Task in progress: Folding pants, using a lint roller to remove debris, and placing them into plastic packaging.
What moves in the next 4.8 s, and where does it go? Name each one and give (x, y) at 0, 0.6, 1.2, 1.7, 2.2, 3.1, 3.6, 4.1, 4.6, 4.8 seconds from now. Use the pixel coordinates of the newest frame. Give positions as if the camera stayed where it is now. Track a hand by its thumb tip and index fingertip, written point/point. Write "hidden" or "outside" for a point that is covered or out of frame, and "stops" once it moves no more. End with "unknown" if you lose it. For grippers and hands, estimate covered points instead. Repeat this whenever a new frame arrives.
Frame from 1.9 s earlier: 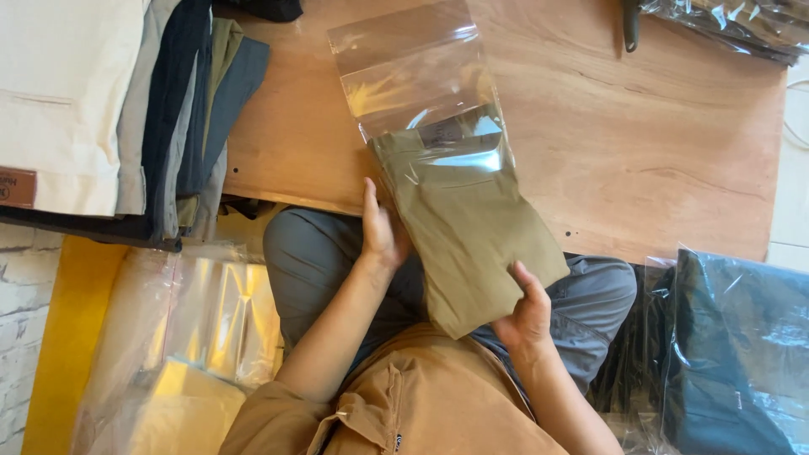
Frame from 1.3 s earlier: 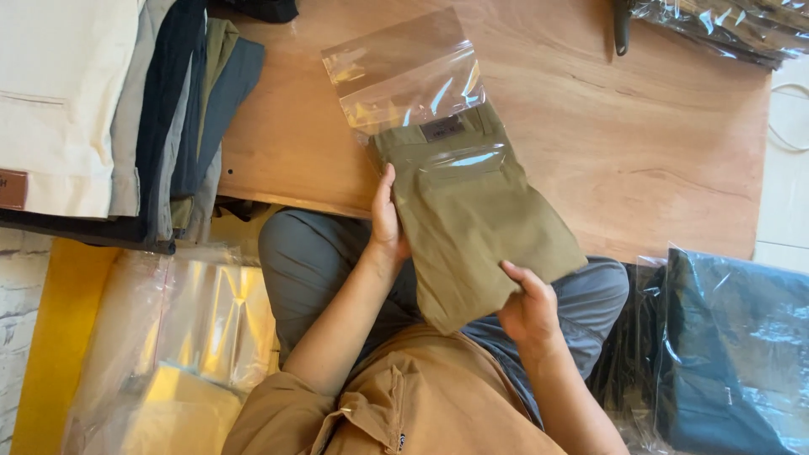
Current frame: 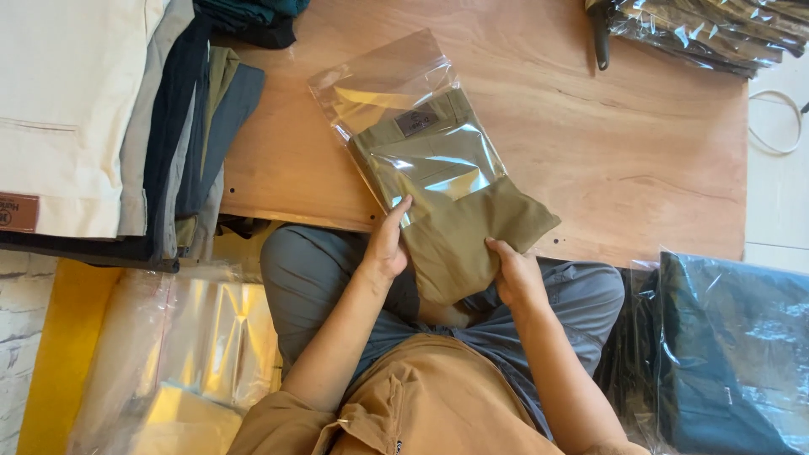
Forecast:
olive khaki folded pants: (447, 196) (437, 195) (432, 180) (431, 182) (418, 163) (415, 159) (421, 168) (437, 187) (439, 199) (440, 200)
clear plastic bag: (407, 126) (406, 151) (410, 147) (407, 145) (404, 141) (402, 144) (411, 143) (434, 164) (436, 174) (437, 179)
left hand: (408, 193)/(415, 193) (432, 259)/(420, 252) (444, 262)/(434, 254) (422, 234)/(428, 236) (423, 236)/(430, 232) (414, 239)/(422, 230) (404, 242)/(392, 231) (400, 242)/(392, 249) (391, 248)/(385, 252) (395, 249)/(391, 255)
right hand: (493, 236)/(504, 234) (489, 248)/(502, 229) (475, 260)/(490, 226) (478, 251)/(485, 229) (457, 231)/(465, 211) (481, 205)/(517, 185) (486, 210)/(493, 205) (497, 221)/(505, 221) (479, 253)/(494, 246) (484, 248)/(493, 250)

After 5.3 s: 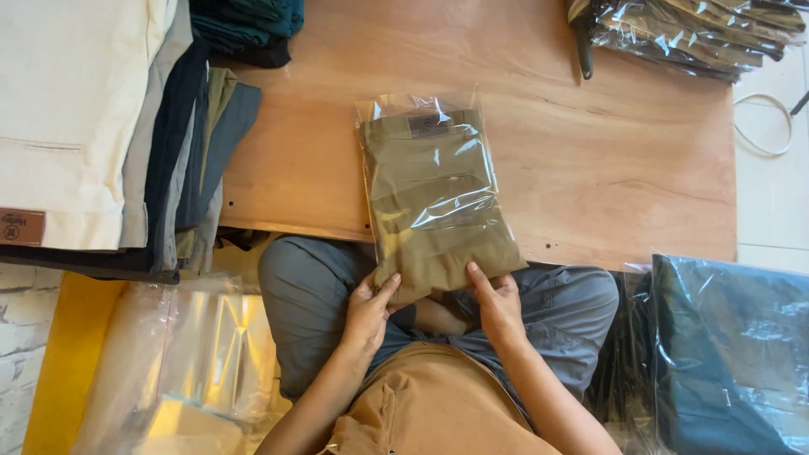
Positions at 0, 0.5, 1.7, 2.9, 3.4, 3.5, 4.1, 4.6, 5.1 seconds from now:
olive khaki folded pants: (436, 205) (438, 198) (451, 176) (557, 152) (610, 188) (602, 187) (577, 210) (527, 177) (463, 195)
clear plastic bag: (432, 183) (434, 179) (442, 161) (539, 176) (605, 194) (601, 192) (573, 212) (527, 180) (465, 196)
left hand: (402, 273)/(393, 270) (404, 268)/(395, 272) (419, 248)/(419, 248) (491, 127)/(482, 116) (492, 184)/(476, 132) (487, 156)/(473, 126) (513, 162)/(495, 128) (573, 90)/(559, 44) (397, 150)/(374, 140)
right hand: (475, 272)/(480, 270) (467, 250)/(469, 257) (521, 221)/(538, 209) (617, 207)/(645, 147) (674, 195)/(709, 168) (681, 189)/(700, 202) (654, 208)/(691, 182) (606, 210)/(630, 188) (532, 227)/(554, 229)

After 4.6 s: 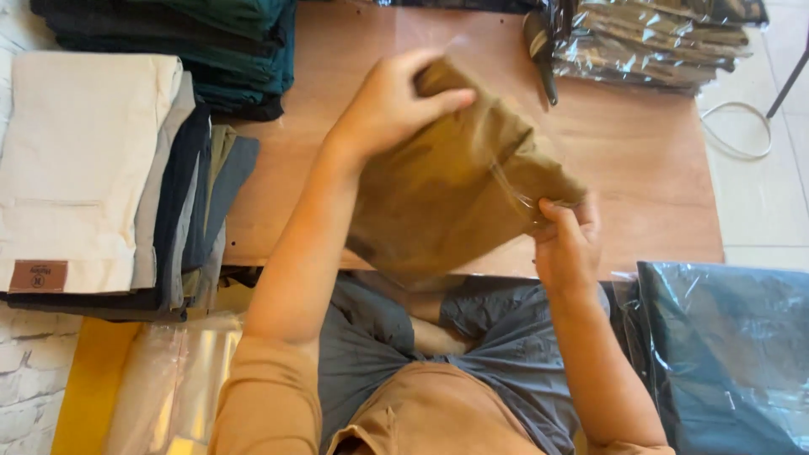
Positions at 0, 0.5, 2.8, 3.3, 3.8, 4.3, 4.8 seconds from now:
olive khaki folded pants: (453, 177) (427, 210) (650, 31) (639, 52) (651, 39) (658, 26) hidden
clear plastic bag: (453, 179) (429, 210) (650, 32) (639, 52) (651, 39) (658, 26) hidden
left hand: (473, 102)/(459, 69) (367, 177)/(347, 171) (604, 8)/(601, 2) unknown
right hand: (544, 205)/(560, 183) (500, 235)/(525, 237) (709, 40)/(719, 31) (693, 49)/(706, 46) (673, 65)/(690, 35) (581, 109)/(609, 81) (435, 207)/(447, 180)

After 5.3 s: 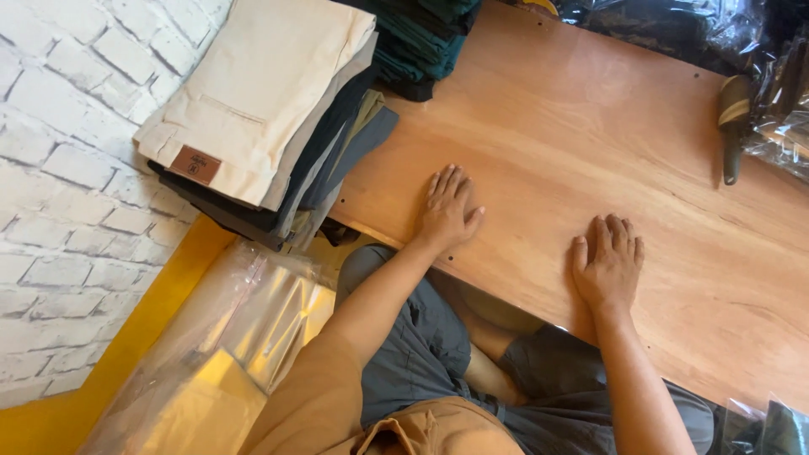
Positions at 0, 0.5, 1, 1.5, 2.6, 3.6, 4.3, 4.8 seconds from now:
cream pants with brown leather patch: (259, 101) (259, 101) (259, 101) (256, 114) (523, 213) (532, 215) (537, 213) (545, 210)
left hand: (483, 212)/(470, 182) (469, 218)/(461, 180) (472, 212)/(465, 170) (479, 210)/(471, 169) (484, 184)/(452, 175) (488, 182)/(476, 172) (473, 194)/(453, 192) (472, 203)/(452, 201)
right hand: (577, 241)/(596, 220) (556, 211)/(575, 202) (345, 34)/outside outside (606, 270)/(620, 265) (572, 287)/(602, 265) (575, 288)/(594, 261) (574, 287)/(597, 261)

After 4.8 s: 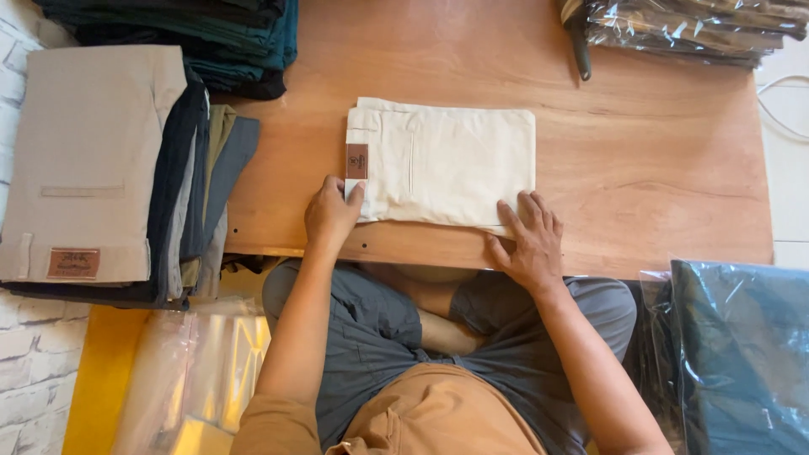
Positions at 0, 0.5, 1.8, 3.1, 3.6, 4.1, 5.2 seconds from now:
cream pants with brown leather patch: (441, 166) (444, 166) (444, 166) (444, 166) (444, 166) (444, 166) (475, 166)
lint roller with dark handle: (575, 28) (575, 28) (512, 128) (416, 151) (459, 196) (450, 230) (634, 78)
left hand: (361, 188)/(344, 191) (380, 180)/(371, 151) (374, 173)/(370, 149) (367, 172)/(360, 146) (369, 170)/(355, 146) (359, 204)/(339, 198) (379, 168)/(347, 154)
right hand: (486, 236)/(499, 203) (527, 185)/(531, 180) (526, 184)/(526, 161) (427, 205)/(426, 188) (483, 251)/(478, 220) (451, 280)/(452, 265) (568, 151)/(589, 142)

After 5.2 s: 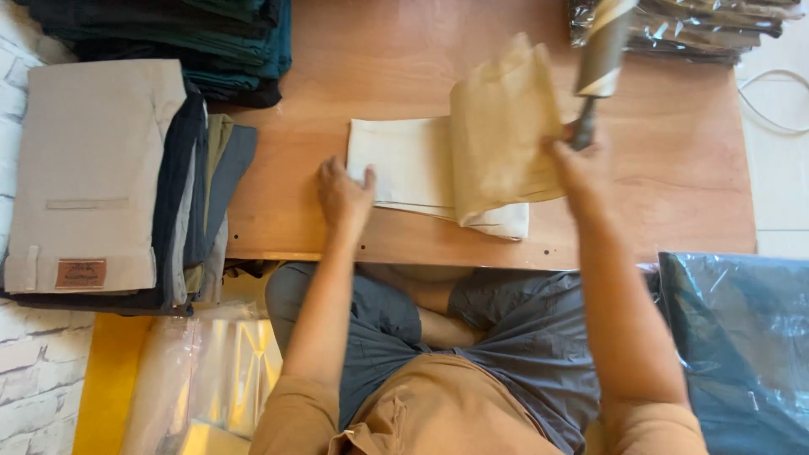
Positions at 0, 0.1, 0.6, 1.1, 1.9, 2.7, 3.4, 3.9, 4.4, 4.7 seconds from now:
cream pants with brown leather patch: (461, 164) (477, 163) (492, 150) (463, 163) (471, 165) stops
lint roller with dark handle: (598, 73) (647, 71) (775, 81) (625, 130) (511, 186) (492, 205) (581, 148) (461, 145) (344, 165) (454, 125)
left hand: (371, 170)/(339, 159) (361, 164)/(329, 157) (289, 130)/(281, 132) (334, 153)/(322, 135) (433, 184)/(416, 151) (433, 185)/(416, 152) (434, 188)/(416, 153) (327, 184)/(317, 166) (309, 183)/(289, 164) (332, 178)/(303, 158)
right hand: (547, 145)/(565, 136) (588, 139)/(612, 131) (720, 138)/(735, 134) (612, 163)/(613, 182) (531, 223)/(533, 225) (514, 241)/(511, 224) (561, 179)/(576, 175) (465, 185)/(462, 178) (368, 200)/(371, 192) (461, 167)/(471, 168)

